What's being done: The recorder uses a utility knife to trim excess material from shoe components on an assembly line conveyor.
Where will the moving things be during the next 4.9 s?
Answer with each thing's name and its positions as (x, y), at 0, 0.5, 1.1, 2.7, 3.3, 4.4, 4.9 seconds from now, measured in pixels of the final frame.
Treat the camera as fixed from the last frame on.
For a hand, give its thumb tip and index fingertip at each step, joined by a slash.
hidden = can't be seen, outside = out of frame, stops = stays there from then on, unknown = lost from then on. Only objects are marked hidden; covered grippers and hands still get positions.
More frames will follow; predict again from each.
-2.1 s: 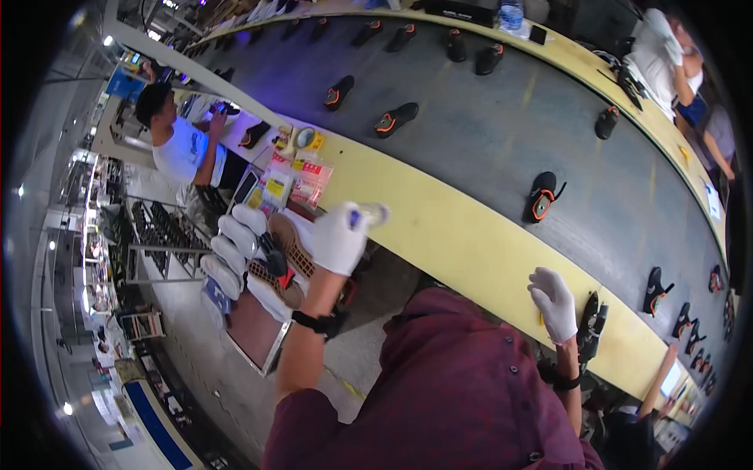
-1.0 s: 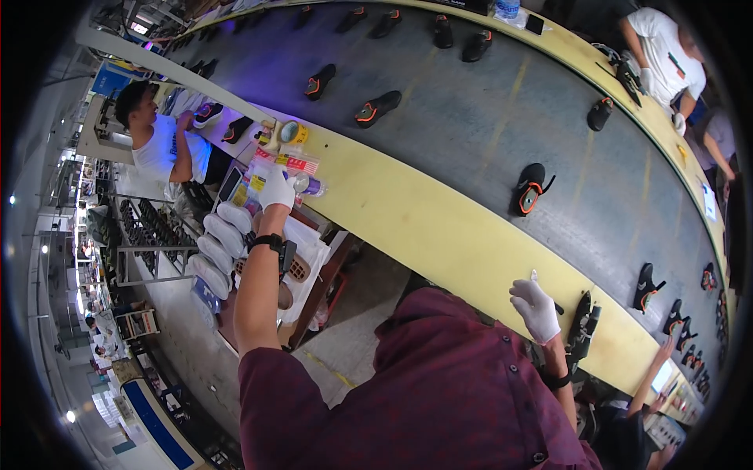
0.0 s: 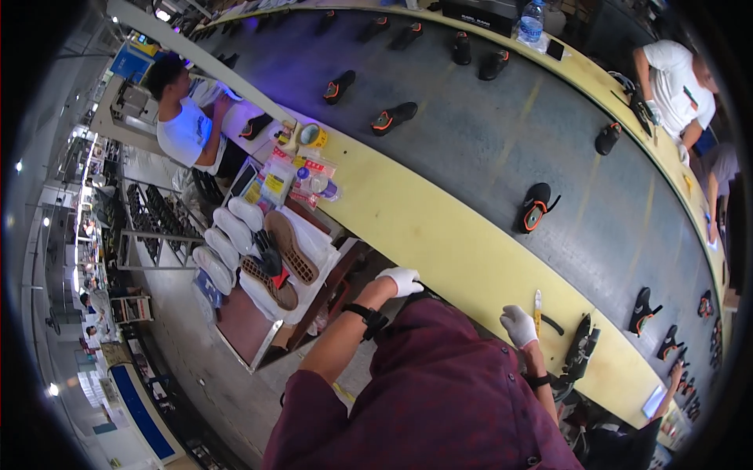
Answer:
black shoe with orange trim: (534, 208) (534, 208) (534, 208) (534, 208) (534, 208) (536, 298) (535, 294)
yellow utility knife: (538, 313) (538, 313) (538, 313) (538, 313) (538, 313) (556, 322) (543, 314)
left hand: (421, 288)/(415, 281) (408, 300)/(405, 302) (400, 323)/(400, 321) (291, 167)/(288, 158) (502, 220)/(493, 198) (493, 291)/(521, 273) (495, 294)/(513, 270)
right hand: (503, 317)/(505, 310) (504, 304)/(503, 313) (513, 304)/(510, 313) (517, 307)/(511, 314) (513, 309)/(507, 318) (534, 336)/(537, 336) (527, 328)/(533, 326)

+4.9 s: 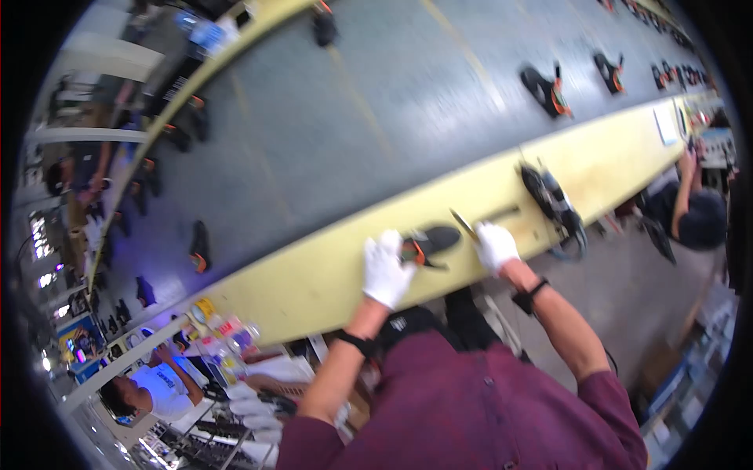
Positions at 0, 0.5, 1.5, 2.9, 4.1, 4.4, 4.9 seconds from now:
black shoe with orange trim: (426, 243) (432, 252) (425, 247) (430, 246) (419, 242) (415, 245) (409, 244)
yellow utility knife: (467, 227) (449, 241) (436, 244) (437, 240) (495, 236) stops
left hand: (410, 264)/(397, 235) (423, 259)/(412, 238) (418, 257)/(407, 232) (408, 241)/(408, 234) (406, 244)/(409, 234) (404, 235)/(408, 224) (392, 232)/(395, 241)
right hand: (476, 242)/(480, 233) (461, 246)/(465, 244) (455, 252)/(453, 248) (452, 249)/(455, 249) (445, 258)/(422, 244) (436, 255)/(420, 242) (433, 248)/(418, 234)

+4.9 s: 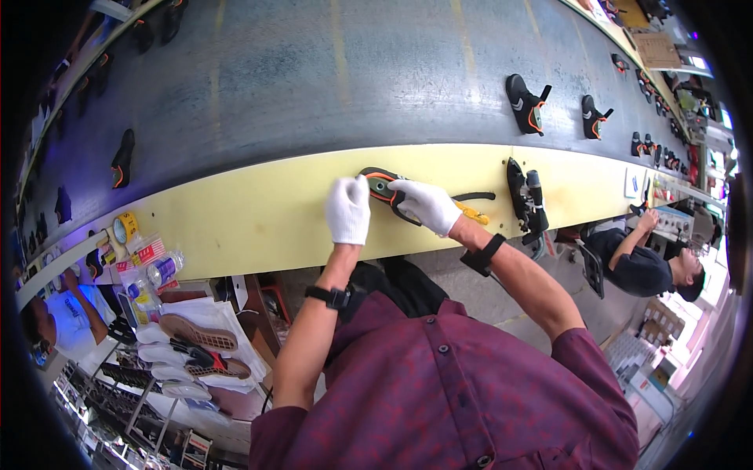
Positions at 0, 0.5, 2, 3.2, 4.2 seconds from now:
black shoe with orange trim: (391, 192) (382, 193) (366, 189) stops
left hand: (362, 178)/(360, 188) (391, 224)/(383, 223) (353, 195)/(350, 172) (374, 204)/(358, 182) (349, 205)/(315, 173)
right hand: (404, 205)/(393, 186) (393, 199)/(392, 190) (373, 199)/(376, 193) (369, 177)/(374, 180) (390, 171)/(389, 164)

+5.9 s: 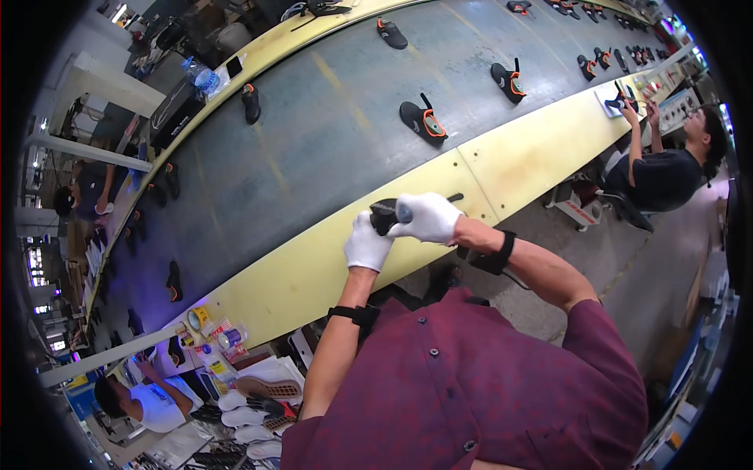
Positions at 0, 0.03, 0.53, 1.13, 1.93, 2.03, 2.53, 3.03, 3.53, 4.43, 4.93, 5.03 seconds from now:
black shoe with orange trim: (382, 217) (379, 219) (344, 261) (267, 185) (269, 180) (269, 182) (269, 189) stops
black shoe with orange trim: (424, 123) (424, 123) (424, 123) (424, 123) (379, 161) (373, 184) (385, 225) (390, 214) (387, 217) (382, 217) (377, 230) (378, 230)
yellow utility knife: (442, 218) (442, 218) (442, 218) (442, 218) (442, 218) (442, 218) (442, 218) (442, 218) (442, 211) (395, 217) (384, 220) (384, 218)
black steam iron with hose: (426, 220) (422, 220) (469, 181) (492, 167) stops
left hand: (391, 226)/(368, 217) (390, 224)/(369, 217) (359, 279)/(337, 270) (288, 203)/(283, 205) (281, 206)/(263, 195) (284, 206)/(268, 194) (376, 255)/(352, 232) (380, 247)/(373, 215) (375, 238)/(366, 208) (381, 232)/(373, 211) (367, 229)/(365, 228) (365, 226)/(363, 225)
right hand: (398, 228)/(410, 213) (390, 231)/(402, 216) (447, 182)/(458, 171) (456, 150)/(460, 131) (381, 172)/(394, 167) (376, 198)/(391, 189) (385, 247)/(399, 240) (384, 250)/(394, 238) (456, 220)/(455, 218) (416, 219)/(412, 217) (401, 225)/(401, 224) (401, 224)/(401, 223)

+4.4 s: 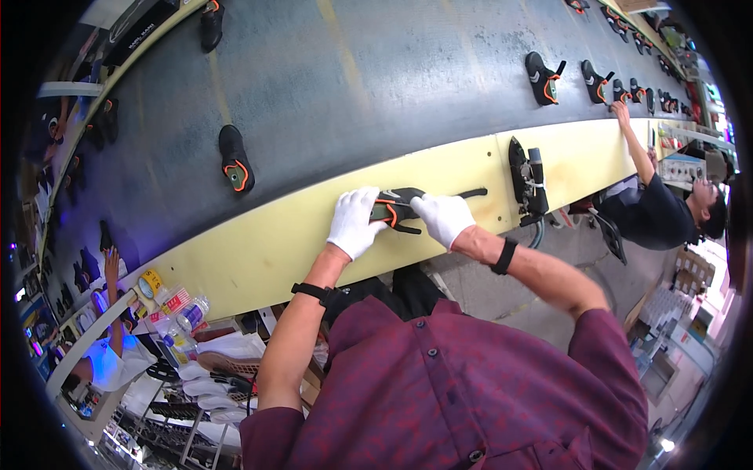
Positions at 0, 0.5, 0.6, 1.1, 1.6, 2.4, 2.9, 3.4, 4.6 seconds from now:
black shoe with orange trim: (393, 207) (383, 210) (384, 211) (402, 205) (397, 203) (379, 211) (379, 213) (377, 222) (400, 210)
yellow utility knife: (404, 204) (387, 205) (388, 204) (429, 205) (464, 208) stops
left hand: (382, 218)/(377, 190) (361, 205)/(358, 201) (359, 201)/(356, 198) (371, 198)/(367, 198) (373, 192)/(374, 191) (401, 222)/(398, 230) (403, 231)/(393, 234) (375, 219)/(371, 196) (389, 223)/(380, 199)
right hand: (428, 213)/(424, 209) (408, 214)/(407, 212) (408, 213)/(407, 211) (451, 209)/(447, 194) (411, 219)/(386, 205) (397, 214)/(384, 211) (398, 217)/(392, 210) (394, 216)/(391, 208) (420, 218)/(415, 208)

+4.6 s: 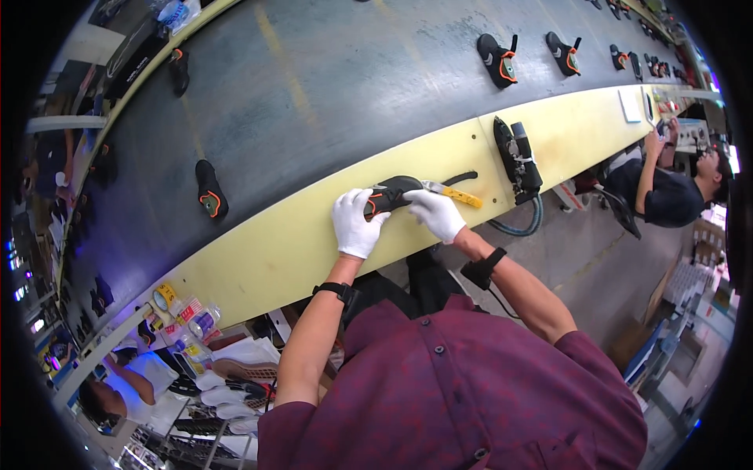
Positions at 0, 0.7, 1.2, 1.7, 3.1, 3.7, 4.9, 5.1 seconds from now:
black shoe with orange trim: (386, 197) (383, 204) (383, 197) (380, 197) (396, 195) (388, 207) (271, 145) (271, 145)
black steam iron with hose: (516, 157) (516, 157) (516, 157) (516, 157) (503, 167) (474, 188) (515, 157) (520, 159)
left hand: (383, 216)/(371, 192) (387, 213)/(364, 194) (382, 211)/(369, 193) (343, 231)/(317, 201) (411, 211)/(386, 188) (397, 223)/(372, 203) (331, 209)/(292, 194) (372, 240)/(330, 205)
right hand: (412, 208)/(407, 199) (372, 189)/(379, 187) (372, 177)/(378, 174) (372, 208)/(368, 195) (487, 169)/(496, 162) (448, 192)/(459, 188) (502, 144)/(512, 137) (506, 145)/(515, 143)

